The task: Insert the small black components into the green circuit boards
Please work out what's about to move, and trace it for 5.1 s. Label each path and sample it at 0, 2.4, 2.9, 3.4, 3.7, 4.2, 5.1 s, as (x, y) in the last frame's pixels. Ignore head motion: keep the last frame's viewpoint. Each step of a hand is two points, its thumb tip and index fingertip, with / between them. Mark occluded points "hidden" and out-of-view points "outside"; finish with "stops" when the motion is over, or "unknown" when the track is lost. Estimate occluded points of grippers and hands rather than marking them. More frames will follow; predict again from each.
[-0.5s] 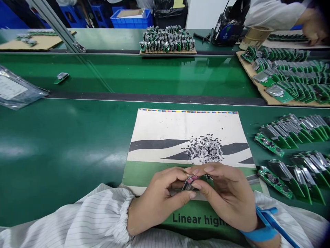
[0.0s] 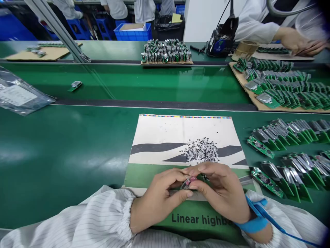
green circuit board with silver module: (189, 182) outside outside outside outside outside hidden
green circuit board with silver module: (75, 86) hidden (114, 75) (113, 73) (140, 88) (187, 193) (191, 193)
right hand: (193, 184)/(198, 174) outside unknown

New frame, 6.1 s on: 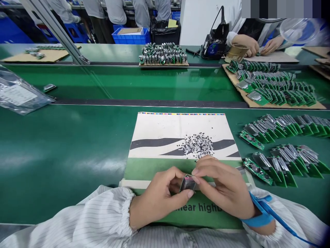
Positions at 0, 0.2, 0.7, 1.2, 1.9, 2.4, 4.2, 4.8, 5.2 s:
green circuit board with silver module: (188, 184) (188, 184) (188, 184) (188, 184) (186, 184) (187, 186) (317, 150) (323, 156) (323, 156)
green circuit board with silver module: (49, 88) (49, 88) (49, 88) (49, 88) (49, 88) (49, 88) (49, 88) (126, 77) (124, 72)
right hand: (198, 177)/(194, 179) (199, 175)/(194, 178) (196, 179)/(193, 184) (196, 180)/(191, 182) (194, 180)/(188, 183) (196, 181)/(193, 180) outside (201, 169)/(204, 172) (202, 168)/(202, 173)

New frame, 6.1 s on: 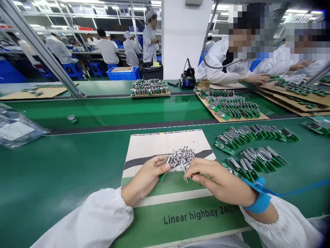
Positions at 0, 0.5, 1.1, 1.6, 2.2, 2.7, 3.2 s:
green circuit board with silver module: (166, 167) (170, 187) (173, 186) (173, 187) (175, 187) (174, 186) (175, 189)
left hand: (173, 164)/(172, 158) (174, 181)/(175, 179) (175, 185)/(172, 183) (174, 186)/(171, 185) (175, 188)/(173, 184) (175, 187)/(173, 183) (175, 192)/(174, 187)
right hand: (193, 174)/(186, 181) (178, 173)/(174, 177) (178, 177)/(173, 175) (178, 178)/(173, 177) (177, 180)/(178, 179) (178, 183)/(175, 178) (180, 183)/(181, 178)

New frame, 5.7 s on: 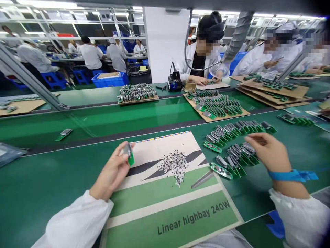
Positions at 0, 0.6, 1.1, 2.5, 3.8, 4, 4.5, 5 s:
green circuit board with silver module: (129, 154) (154, 186) (154, 187) (156, 192) (157, 194) (157, 194) (158, 194) (159, 195)
left hand: (131, 153)/(128, 144) (161, 184)/(161, 171) (162, 188)/(162, 171) (170, 206)/(169, 194) (171, 206)/(168, 198) (170, 204)/(168, 197) (170, 204)/(167, 197) (170, 206)/(165, 200)
right hand: (233, 143)/(232, 143) (178, 181)/(180, 185) (176, 177)/(174, 178) (168, 188)/(161, 192) (171, 188)/(169, 197) (168, 189)/(159, 193) (170, 187)/(174, 196) (172, 188)/(180, 191)

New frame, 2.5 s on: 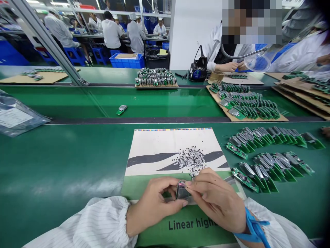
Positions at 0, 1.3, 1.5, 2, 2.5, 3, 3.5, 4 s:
left hand: (187, 204)/(186, 191) (187, 204)/(184, 195) (186, 202)/(184, 194) (185, 202)/(184, 194) (185, 203)/(181, 196) (184, 201)/(182, 195) (186, 201)/(183, 194) (184, 201)/(186, 196)
right hand: (194, 188)/(185, 190) (194, 188)/(195, 199) (193, 189)/(183, 192) (193, 187)/(202, 200) (192, 187)/(206, 193) (192, 188)/(200, 194) (191, 190)/(194, 187) (189, 189)/(195, 190)

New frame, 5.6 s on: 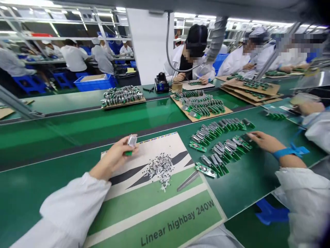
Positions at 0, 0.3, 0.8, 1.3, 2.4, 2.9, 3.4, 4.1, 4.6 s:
green circuit board with silver module: (131, 144) (126, 189) (117, 194) (120, 188) (124, 188) (126, 188) stops
left hand: (136, 148)/(137, 137) (138, 180)/(139, 175) (140, 181)/(142, 180) (141, 182)/(143, 180) (142, 189)/(148, 176) (153, 193)/(159, 183) (153, 195)/(158, 187) (153, 196)/(155, 190) (154, 196)/(157, 190)

